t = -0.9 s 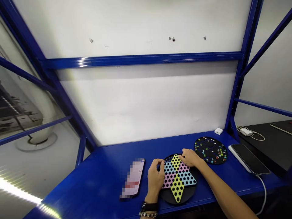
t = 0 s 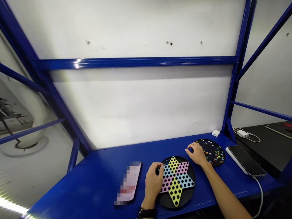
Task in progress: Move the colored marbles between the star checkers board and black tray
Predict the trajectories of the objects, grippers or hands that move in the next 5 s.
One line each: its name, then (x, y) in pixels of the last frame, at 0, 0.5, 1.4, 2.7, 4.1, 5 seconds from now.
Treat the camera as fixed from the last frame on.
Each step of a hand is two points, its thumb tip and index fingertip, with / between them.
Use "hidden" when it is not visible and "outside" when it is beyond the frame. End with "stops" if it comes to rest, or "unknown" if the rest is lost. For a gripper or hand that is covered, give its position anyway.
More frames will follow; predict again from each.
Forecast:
star-shaped checkers board: (175, 179) (174, 176) (173, 178) (173, 177) (174, 167) (174, 167)
left hand: (162, 165)/(163, 167) (157, 164)/(159, 166) (158, 164)/(160, 166) (159, 163)/(161, 166) (167, 170)/(169, 165) (167, 170)/(169, 166)
right hand: (186, 149)/(188, 150) (174, 168)/(180, 161) (175, 160)/(177, 161) (192, 143)/(194, 152) (179, 160)/(179, 158) (219, 154)/(215, 150)

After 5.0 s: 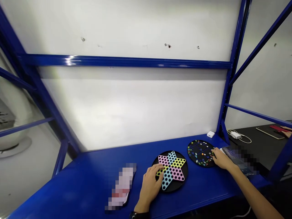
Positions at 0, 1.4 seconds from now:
right hand: (214, 156)/(210, 151) (199, 155)/(198, 155)

